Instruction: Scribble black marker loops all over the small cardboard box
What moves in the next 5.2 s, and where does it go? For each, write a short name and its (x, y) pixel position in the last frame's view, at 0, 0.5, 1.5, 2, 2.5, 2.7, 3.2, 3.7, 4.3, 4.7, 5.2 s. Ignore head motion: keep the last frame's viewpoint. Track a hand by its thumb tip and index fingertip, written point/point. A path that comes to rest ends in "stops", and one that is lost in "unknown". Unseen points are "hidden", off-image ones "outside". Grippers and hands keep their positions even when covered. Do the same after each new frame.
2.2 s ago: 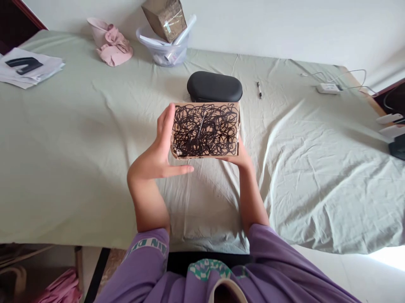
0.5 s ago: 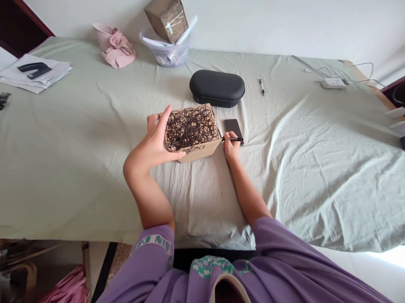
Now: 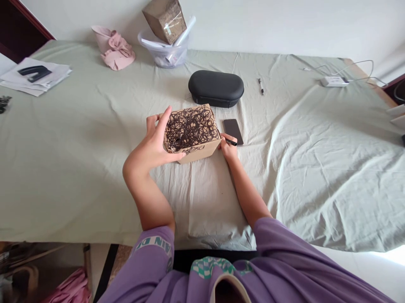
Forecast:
small cardboard box with black scribbles: (192, 133) (190, 135) (198, 157) (186, 134) (183, 127) (192, 130) (194, 126) (194, 126) (194, 126) (194, 126) (189, 127)
black marker: (230, 142) (243, 136) (236, 163) (239, 141) (228, 137) (240, 139) (248, 142) (261, 147) (243, 145) (251, 140) (215, 144)
black marker cap: hidden hidden hidden (217, 142) (221, 128) (228, 125) (205, 137) (208, 141) (207, 145) (219, 134) (215, 133)
left hand: (185, 156)/(171, 107) (185, 156)/(169, 108) (188, 144)/(182, 126) (180, 146)/(168, 113) (174, 141)/(172, 111) (184, 140)/(182, 109) (205, 142)/(206, 138) (207, 145)/(210, 138) (208, 147)/(214, 142) (209, 144)/(209, 124) (176, 151)/(161, 102)
right hand: (219, 134)/(216, 138) (238, 125)/(229, 121) (217, 149)/(216, 154) (230, 132)/(223, 127) (221, 131)/(221, 127) (226, 130)/(231, 125) unknown

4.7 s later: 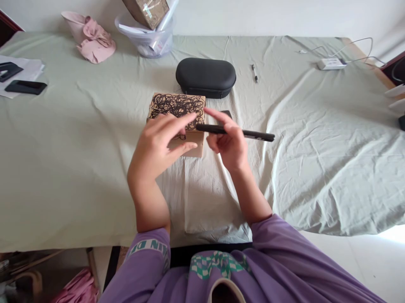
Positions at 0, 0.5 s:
black marker: (242, 133) (209, 138)
left hand: (195, 139)/(194, 117) (165, 149)/(143, 95)
right hand: (224, 122)/(204, 110) (215, 136)/(206, 123)

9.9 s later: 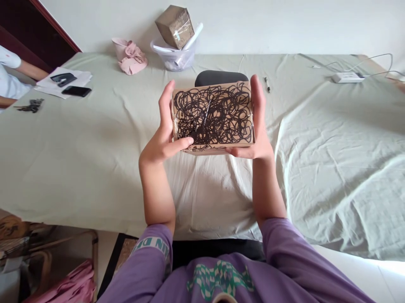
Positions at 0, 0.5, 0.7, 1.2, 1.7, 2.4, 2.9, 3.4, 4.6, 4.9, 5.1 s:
small cardboard box with black scribbles: (213, 118) (179, 121) (183, 125) (183, 126) (185, 125) (198, 128) (196, 128) (192, 128) (184, 118) stops
black marker: (222, 143) (222, 143) (219, 134) (226, 134) (229, 132) (239, 127) (241, 134) (245, 119) (225, 130) (261, 112) (255, 117)
black marker cap: hidden (219, 129) (216, 128) (223, 131) (217, 131) hidden hidden hidden (203, 124) (196, 118) (200, 122)
left hand: (192, 149)/(176, 78) (176, 142)/(155, 96) (180, 141)/(164, 101) (180, 142)/(164, 100) (179, 144)/(165, 99) (197, 155)/(177, 96) (196, 158)/(183, 103) (186, 153)/(167, 102) (201, 124)/(199, 116) (195, 122)/(192, 117) (199, 126)/(196, 122)
right hand: (230, 154)/(246, 76) (217, 130)/(224, 119) (222, 137)/(221, 128) (228, 136)/(227, 136) (232, 134)/(230, 128) (228, 113)/(216, 121) (220, 127)/(220, 135) (234, 107)/(229, 110) (211, 130)/(208, 126) (259, 106)/(233, 104) (245, 107)/(236, 115)

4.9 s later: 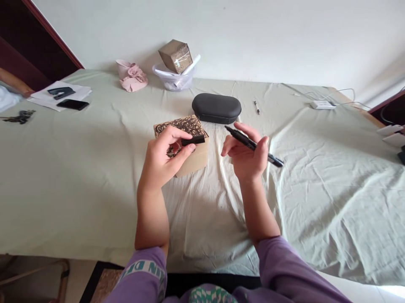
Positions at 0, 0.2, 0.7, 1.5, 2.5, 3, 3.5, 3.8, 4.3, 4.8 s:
small cardboard box with black scribbles: (183, 143) (183, 143) (183, 143) (184, 141) (181, 142) (185, 136) (187, 136) (189, 136) (189, 127) (195, 135)
black marker: (254, 146) (249, 147) (238, 147) (235, 136) (213, 151) stops
black marker cap: (194, 140) (198, 144) (207, 151) (221, 128) (215, 137) (215, 137) (215, 137) hidden hidden hidden
smartphone in a clear case: (241, 159) (241, 159) (241, 159) hidden (239, 151) (238, 151) (240, 141) (242, 131) (192, 160) (177, 176)
left hand: (193, 145)/(190, 140) (196, 149)/(194, 145) (207, 153)/(207, 157) (187, 156)/(178, 121) (175, 157)/(157, 113) (180, 156)/(166, 111) (183, 155)/(171, 113) (188, 153)/(173, 113) (193, 147)/(169, 111) (201, 156)/(178, 112)
right hand: (251, 136)/(229, 131) (239, 135)/(231, 140) (221, 137)/(214, 148) (228, 128)/(232, 133) (236, 151)/(249, 145) (231, 155)/(245, 144) unknown

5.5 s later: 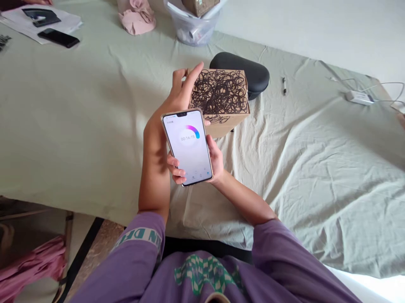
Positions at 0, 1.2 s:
small cardboard box with black scribbles: (218, 101) (176, 72)
smartphone in a clear case: (188, 147) (238, 119)
left hand: (218, 131)/(201, 64) (181, 99)/(142, 40)
right hand: (205, 133)/(175, 145) (251, 110)/(242, 124)

